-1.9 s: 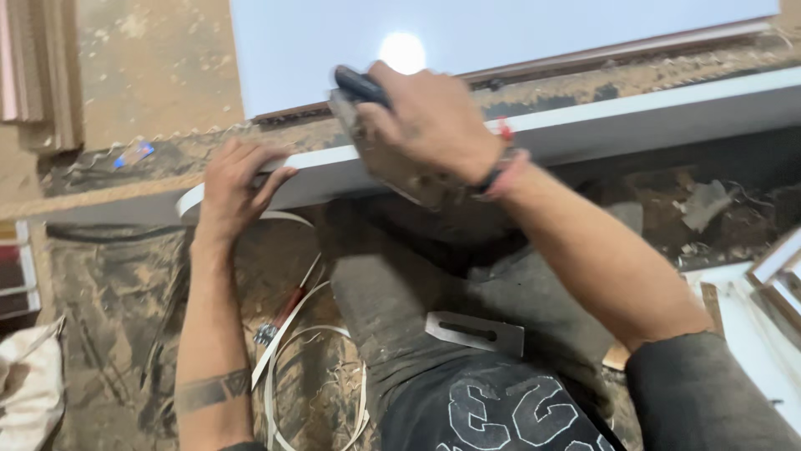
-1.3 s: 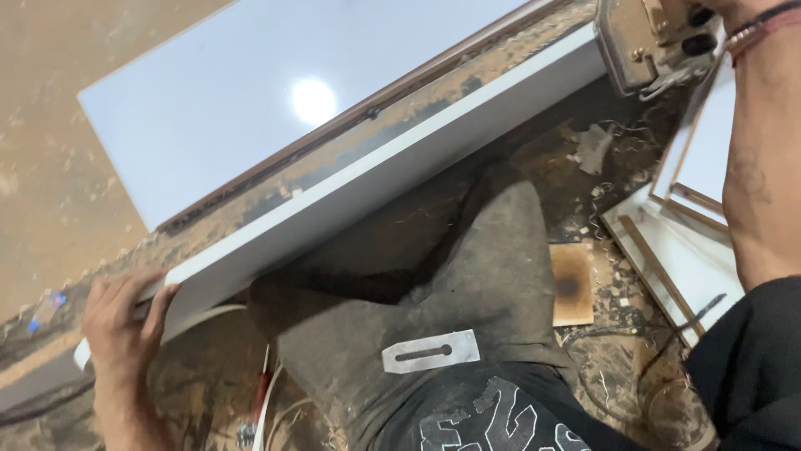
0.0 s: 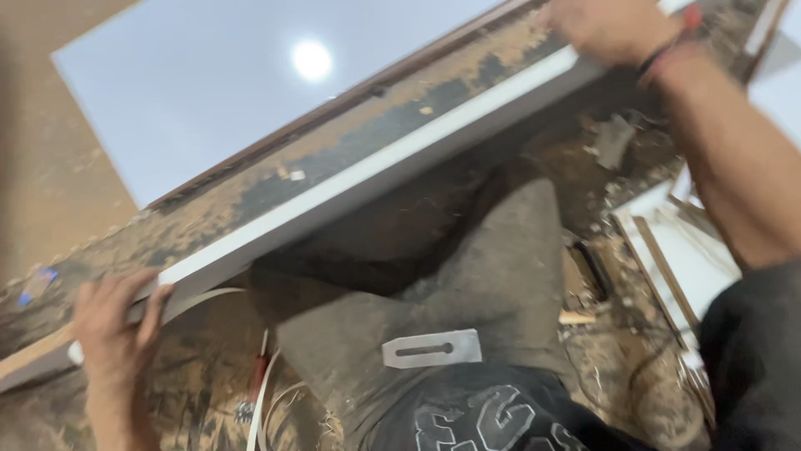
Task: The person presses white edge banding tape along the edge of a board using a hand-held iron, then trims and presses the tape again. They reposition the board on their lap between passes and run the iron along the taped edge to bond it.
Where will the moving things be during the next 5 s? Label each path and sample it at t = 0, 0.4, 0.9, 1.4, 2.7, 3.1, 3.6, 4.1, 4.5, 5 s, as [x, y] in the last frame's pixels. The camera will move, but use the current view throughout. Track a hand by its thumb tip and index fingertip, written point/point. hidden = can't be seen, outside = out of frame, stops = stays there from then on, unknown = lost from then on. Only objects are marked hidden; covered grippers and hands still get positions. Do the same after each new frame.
long white laminated board: [388, 178] [340, 201] [323, 211] [329, 209] [417, 167] [383, 179] [436, 147] [444, 118] [414, 148] [405, 145]
white edge banding tape: [78, 353] [84, 350] [100, 332] [100, 332] [109, 325] [107, 313] [93, 341] [290, 227] [190, 343] [108, 337]
left hand: [167, 286]/[154, 276] [186, 279]/[169, 267] [271, 203]/[238, 164] [482, 65]/[438, 31] [216, 215]/[221, 207] [209, 208]/[211, 196] [203, 275]/[171, 267] [405, 128]/[392, 106] [191, 254]/[193, 236] [234, 254]/[196, 216]
right hand: [510, 41]/[501, 38] [182, 243]/[192, 193] [497, 29]/[493, 40] [483, 51]/[501, 72] unknown

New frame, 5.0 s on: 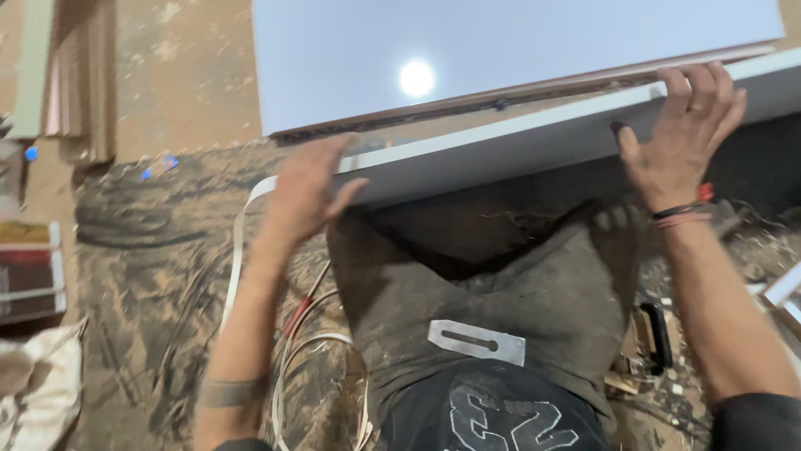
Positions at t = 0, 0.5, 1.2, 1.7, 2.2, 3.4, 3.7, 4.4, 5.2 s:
metal iron with black handle: [643, 341] [644, 339] [767, 132] [591, 110] [460, 136] [368, 165] [312, 181] [307, 186] [307, 185]
long white laminated board: [538, 140] [605, 128] [603, 127] [513, 149] [592, 126] [495, 152] [452, 175] stops
white edge banding tape: [248, 203] [263, 204] [263, 204] [263, 204] [263, 204] [206, 309] [176, 368] [162, 363] [160, 362]
left hand: [360, 179]/[349, 136] [461, 146]/[460, 137] [462, 147]/[456, 129] [464, 149]/[457, 131] [410, 160]/[399, 149] [323, 176]/[315, 166] [282, 184]/[280, 180] [301, 178]/[300, 185] [256, 191]/[260, 200]
right hand: [621, 138]/[664, 88] [653, 300]/[643, 321] outside [596, 46]/[606, 58] [455, 87]/[470, 79] [353, 116]/[374, 104] [289, 133]/[312, 121] stops

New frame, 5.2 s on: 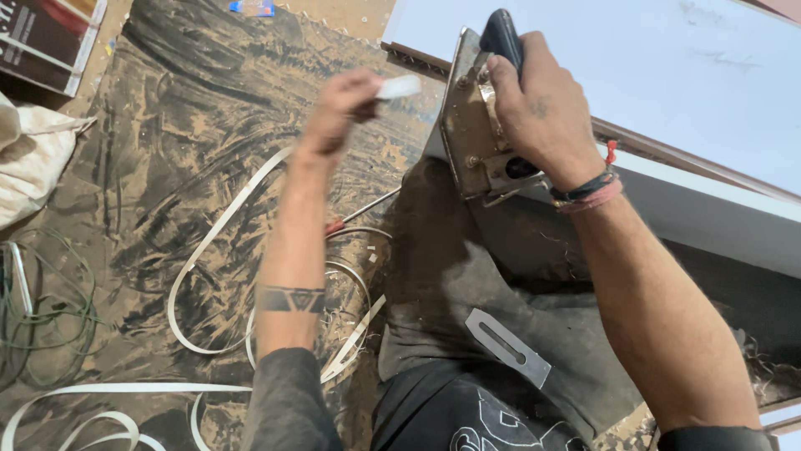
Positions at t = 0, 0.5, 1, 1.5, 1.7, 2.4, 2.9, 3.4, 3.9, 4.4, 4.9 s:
metal iron with black handle: [484, 119] [505, 127] [461, 104] [756, 185] outside [796, 206] [773, 186] [514, 121] outside [550, 135] [598, 153]
long white laminated board: [657, 194] [657, 194] [661, 194] [649, 193] [692, 202] [683, 199] [650, 191] [675, 197] [664, 198] [674, 198] [726, 215]
white edge banding tape: [232, 210] [238, 159] stops
left hand: [390, 92]/[384, 104] [394, 120]/[412, 87] [407, 128]/[418, 95] [452, 128]/[457, 97] [448, 122]/[447, 102] [536, 112]/[541, 84] [443, 115]/[449, 98] [436, 118]/[443, 99] [430, 117]/[436, 102] [400, 97]/[415, 78] [419, 118]/[424, 96]
right hand: [497, 59]/[517, 60] [513, 70]/[533, 71] [450, 52]/[473, 47] [744, 138]/[742, 137] outside outside/[797, 175] [767, 142]/[761, 153] [507, 65]/[526, 64] [796, 158]/[791, 170] [541, 89]/[551, 85] [575, 107]/[587, 100]

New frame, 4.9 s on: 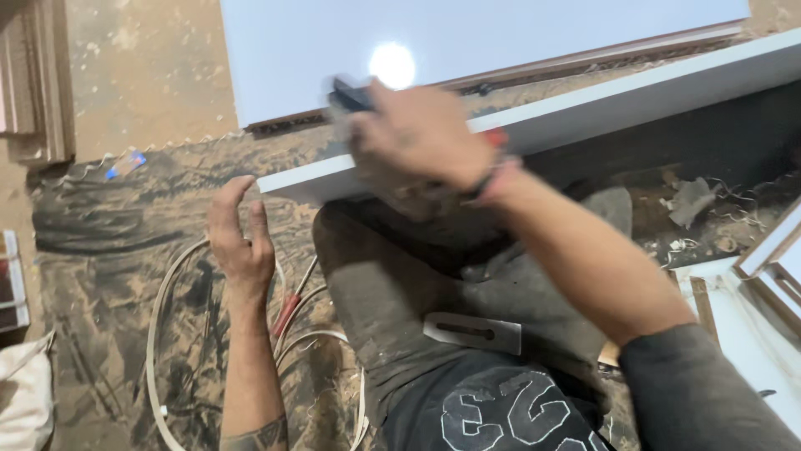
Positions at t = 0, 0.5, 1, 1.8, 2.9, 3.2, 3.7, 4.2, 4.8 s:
metal iron with black handle: [382, 157] [722, 165] [637, 317] [629, 315] stops
long white laminated board: [551, 125] [551, 141] [523, 138] [506, 144] [557, 126] [510, 138] [543, 119] [517, 135] [477, 155]
left hand: [257, 199]/[248, 179] [371, 162]/[367, 124] [508, 102]/[501, 86] [278, 140]/[295, 130] [559, 149]/[567, 82] [323, 197]/[296, 145] [314, 189]/[282, 140] [495, 121]/[503, 90] [185, 224]/[168, 195]
right hand: [364, 118]/[380, 101] [737, 130]/[740, 138] [622, 292]/[629, 290] [526, 87]/[527, 86] [606, 52]/[604, 60] [591, 63]/[593, 53] [341, 188]/[319, 125] [601, 109]/[611, 44] [631, 121]/[641, 60]

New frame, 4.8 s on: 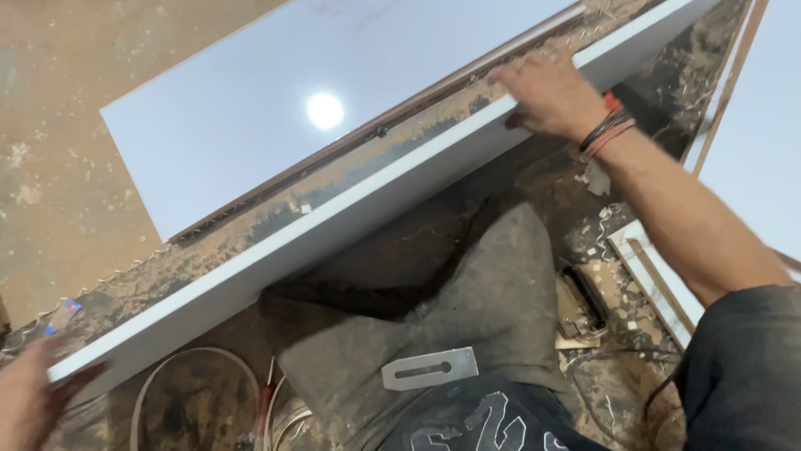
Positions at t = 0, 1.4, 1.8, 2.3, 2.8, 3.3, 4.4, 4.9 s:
long white laminated board: [376, 207] [357, 221] [359, 215] [356, 220] [324, 239] [331, 233] [307, 248] [321, 238]
slotted steel plane blade: [431, 368] [464, 284] [490, 186] [451, 145] [376, 136] [484, 116] [344, 153] [488, 71]
left hand: [118, 369]/[92, 347] [343, 235]/[325, 215] [345, 234]/[325, 218] [347, 234]/[327, 219] [311, 252]/[286, 231] [269, 277]/[225, 276] [222, 297]/[172, 284] [299, 255]/[256, 254]
right hand: [502, 130]/[486, 78] [445, 259]/[440, 254] [488, 183]/[470, 179] [468, 127]/[450, 143] [360, 183]/[355, 195] [502, 97]/[477, 111] [328, 194]/[314, 213] [480, 109]/[451, 122]

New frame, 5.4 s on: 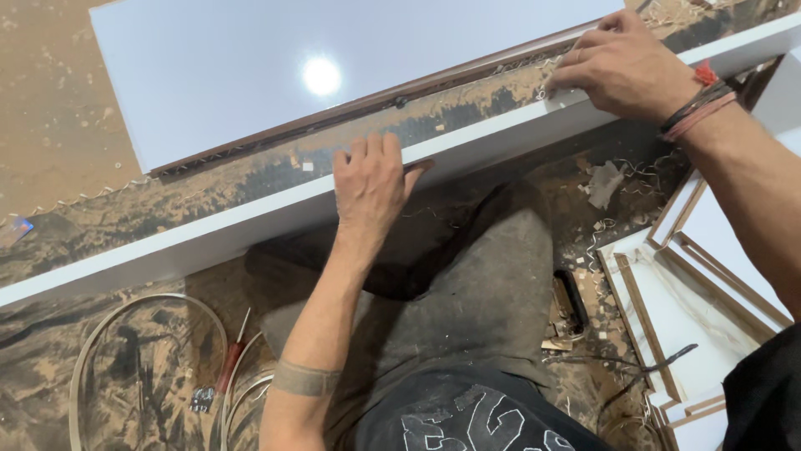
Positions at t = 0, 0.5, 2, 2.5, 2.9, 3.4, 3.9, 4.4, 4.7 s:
long white laminated board: [432, 160] [390, 174] [315, 196] [305, 209] [379, 194] [402, 180] [414, 181] [415, 178] [366, 188]
slotted steel plane blade: [613, 35] [490, 64] [24, 228] [401, 294] [456, 316] stops
blue sanding pad: hidden hidden hidden hidden hidden [523, 205] [456, 192] [333, 167] [487, 104]
left hand: [428, 166]/[390, 158] [367, 185]/[323, 145] [128, 266]/outside [127, 269]/[78, 255] [331, 209]/[320, 190] [335, 195]/[321, 181] [307, 213]/[294, 194] [289, 222]/[261, 210] [273, 219]/[223, 211]
right hand: [590, 74]/[559, 86] [450, 115]/[431, 128] outside [406, 291]/[398, 280] [525, 267]/[524, 256] [526, 206]/[534, 194] [597, 155]/[613, 143] [325, 211]/[312, 189] [459, 140]/[433, 120]

